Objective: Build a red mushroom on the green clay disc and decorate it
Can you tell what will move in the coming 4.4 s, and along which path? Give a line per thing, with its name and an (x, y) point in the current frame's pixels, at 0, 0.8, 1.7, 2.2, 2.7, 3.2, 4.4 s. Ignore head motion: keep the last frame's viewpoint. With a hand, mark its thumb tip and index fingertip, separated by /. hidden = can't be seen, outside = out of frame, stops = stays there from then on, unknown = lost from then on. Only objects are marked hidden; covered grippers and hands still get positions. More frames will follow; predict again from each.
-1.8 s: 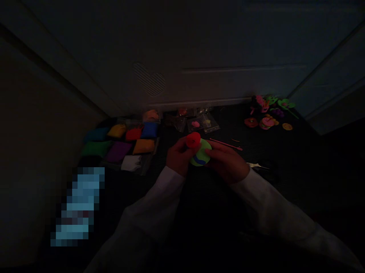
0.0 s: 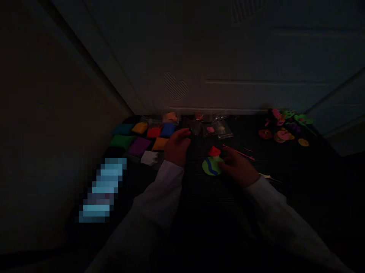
left hand: (190, 140)/(189, 131) (193, 145)/(194, 142) (196, 148)/(196, 145) (211, 155)/(212, 144) (214, 155)/(215, 148) (222, 147)/(228, 140) (219, 145)/(229, 125)
right hand: (219, 164)/(219, 150) (222, 166)/(222, 165) (221, 167)/(221, 166) (222, 167)/(222, 165) (220, 169)/(219, 165) (227, 155)/(229, 154) (233, 150)/(232, 149)

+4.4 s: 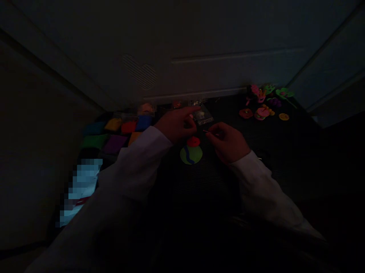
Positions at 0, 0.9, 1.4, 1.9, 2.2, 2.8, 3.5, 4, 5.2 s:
small clear bag of dark clay: (169, 115) (169, 115) (169, 115) (169, 115) (169, 115) (169, 115) (169, 115) (169, 118) (153, 95)
left hand: (194, 131)/(202, 109) (95, 197)/(87, 160) unknown
right hand: (208, 134)/(209, 133) (249, 170)/(245, 162) (289, 240)/(279, 222) (299, 254)/(281, 221) unknown

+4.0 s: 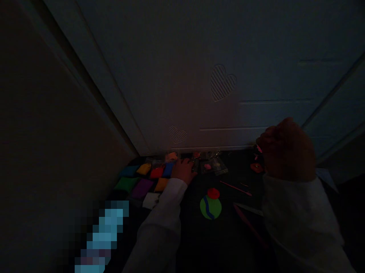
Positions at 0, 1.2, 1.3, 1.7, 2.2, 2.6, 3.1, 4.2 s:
small clear bag of dark clay: (193, 165) (206, 161) (207, 163) (213, 163) (212, 165) (217, 170) (222, 160) (225, 157)
left hand: (195, 174)/(196, 165) (215, 164)/(206, 154) (212, 164)/(205, 154) (206, 158)/(208, 154) (208, 161)/(208, 154) (205, 148)/(209, 151) (211, 170)/(204, 154) (211, 165)/(219, 154)
right hand: (285, 121)/(274, 135) (213, 164)/(206, 160) (214, 165)/(208, 162) (218, 161)/(211, 159) (224, 164)/(209, 157) (222, 158)/(223, 165) (234, 147)/(224, 145) (236, 151)/(225, 142)

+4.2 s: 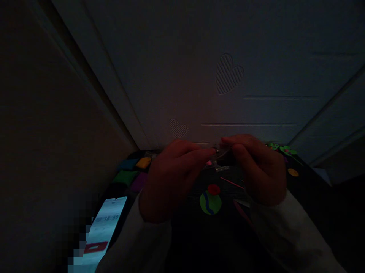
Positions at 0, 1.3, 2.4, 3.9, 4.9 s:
small clear bag of dark clay: (221, 155) (211, 161) (194, 165) hidden hidden
small clear bag of orange-brown clay: hidden hidden (209, 153) (218, 142) (217, 142)
left hand: (207, 162)/(216, 152) (210, 154)/(204, 155) (200, 160)/(205, 152) (216, 151)/(217, 147) (218, 152)/(218, 159)
right hand: (232, 150)/(221, 141) (216, 153)/(220, 155) (215, 155)/(215, 151) (221, 155)/(222, 154) (222, 150)/(224, 155)

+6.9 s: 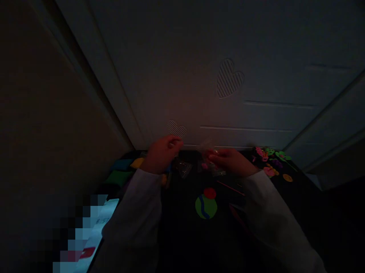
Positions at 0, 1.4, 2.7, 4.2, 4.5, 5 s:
small clear bag of orange-brown clay: (209, 152) (194, 156) (207, 148) (210, 158) stops
left hand: (185, 144)/(182, 142) (182, 167)/(181, 168) (202, 144)/(204, 143) (210, 158)/(213, 161) (209, 163)/(211, 171) (206, 163)/(203, 174)
right hand: (210, 159)/(213, 166) (213, 151)/(210, 148) (216, 149)/(213, 153) (208, 167)/(215, 168) (210, 167)/(212, 171) (214, 160)/(221, 163)

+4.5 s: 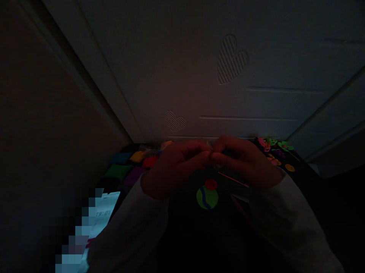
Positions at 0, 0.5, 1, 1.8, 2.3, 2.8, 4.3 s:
small clear bag of orange-brown clay: (209, 152) (211, 151) (208, 147) (210, 149) (209, 152) (196, 144) (210, 147)
left hand: (210, 153)/(212, 162) (207, 153)/(204, 165) (204, 143)/(202, 131) (209, 148)/(203, 140) (211, 148)/(205, 140) (192, 141)/(187, 136) (213, 157)/(207, 133)
right hand: (212, 158)/(213, 162) (215, 150)/(223, 153) (226, 148)/(213, 138) (215, 156)/(208, 143) (213, 153)/(210, 152) (242, 133)/(242, 135) (225, 136)/(224, 137)

